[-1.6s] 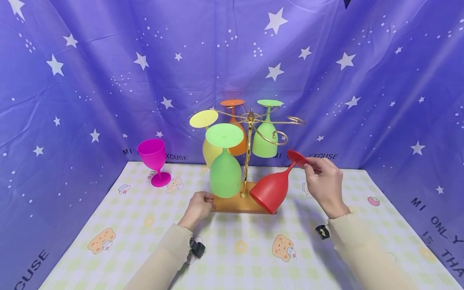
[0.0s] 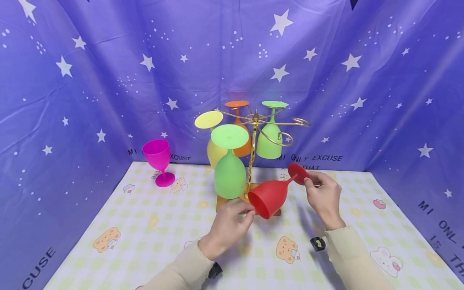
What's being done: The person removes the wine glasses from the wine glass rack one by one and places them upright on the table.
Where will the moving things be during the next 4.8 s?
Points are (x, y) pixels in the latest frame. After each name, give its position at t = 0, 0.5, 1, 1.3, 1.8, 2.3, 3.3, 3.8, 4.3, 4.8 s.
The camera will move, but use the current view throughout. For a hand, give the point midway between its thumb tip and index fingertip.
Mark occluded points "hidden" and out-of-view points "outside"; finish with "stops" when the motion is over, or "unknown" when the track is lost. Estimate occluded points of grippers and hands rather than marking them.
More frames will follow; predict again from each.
red plastic wine glass: (273, 195) (272, 195) (271, 196) (271, 198) (268, 198) (268, 198) (266, 201) (266, 206) (266, 211) (261, 209)
left hand: (260, 214) (269, 218) (271, 220) (272, 222) (271, 222) (269, 220) (268, 219) stops
right hand: (314, 176) (313, 178) (312, 181) (311, 183) (309, 185) (309, 187) (305, 194) (302, 196) (296, 198) (289, 197)

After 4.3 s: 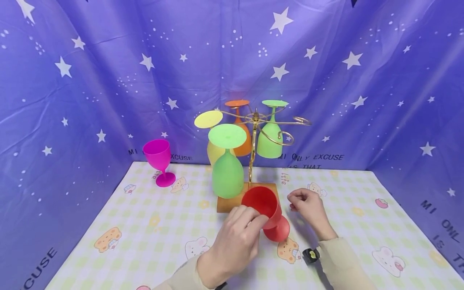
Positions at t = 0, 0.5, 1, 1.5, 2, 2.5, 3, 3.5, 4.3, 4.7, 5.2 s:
red plastic wine glass: (266, 211) (261, 209) (256, 209) (246, 210) (235, 212) (223, 209) (210, 204) (199, 195) (190, 176) (189, 169) (189, 164)
left hand: (269, 222) (266, 221) (260, 221) (250, 221) (238, 224) (224, 219) (211, 210) (200, 195) (191, 173) (189, 166) (191, 163)
right hand: (296, 197) (290, 197) (285, 200) (284, 203) stops

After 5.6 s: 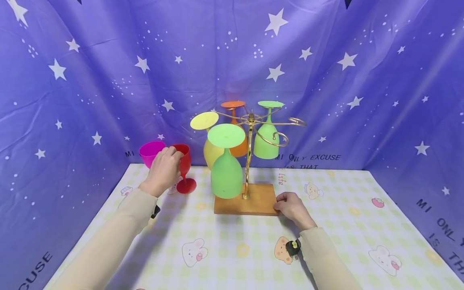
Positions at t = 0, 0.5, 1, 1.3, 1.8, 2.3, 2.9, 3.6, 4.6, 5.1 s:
left hand: (184, 161) (185, 162) (186, 161) (187, 162) (190, 160) (201, 175) (212, 195) (218, 201) (221, 204) (223, 206)

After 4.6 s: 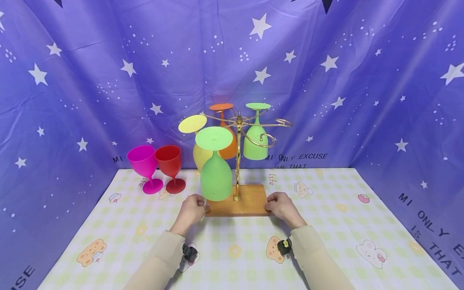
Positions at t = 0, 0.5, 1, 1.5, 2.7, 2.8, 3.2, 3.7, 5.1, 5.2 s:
right hand: (273, 206) (273, 206) (273, 206) (273, 206) (282, 167) (283, 161) (290, 133) (285, 114) (277, 108) (278, 108)

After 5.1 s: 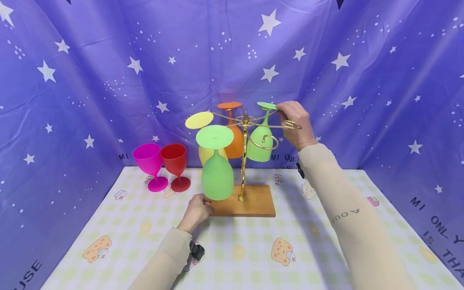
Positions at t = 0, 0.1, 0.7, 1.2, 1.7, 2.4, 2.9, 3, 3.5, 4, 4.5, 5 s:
green plastic wine glass: (262, 139) (264, 140) (267, 140) (269, 139) (269, 137) (270, 129) (261, 127) (258, 128) (258, 131) (260, 131) (274, 129) (287, 134)
right hand: (285, 107) (286, 107) (291, 108) (292, 106) (292, 102) (288, 93) (283, 94) (282, 94) (275, 96) (280, 97) (296, 97) (315, 103)

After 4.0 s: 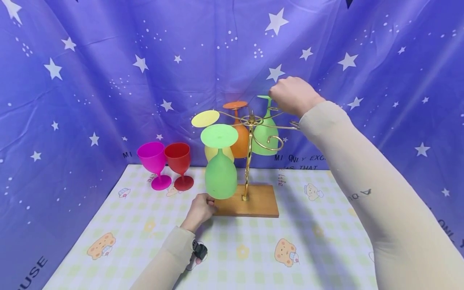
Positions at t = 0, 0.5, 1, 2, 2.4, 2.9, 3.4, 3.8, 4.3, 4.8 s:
green plastic wine glass: (265, 131) (279, 129) (293, 134) (295, 151) (291, 160) (285, 174) (279, 184) (272, 193) (268, 200) (266, 200)
right hand: (286, 97) (302, 97) (321, 103) (324, 121) (322, 130) (316, 145) (311, 158) (305, 168) (303, 177) (302, 180)

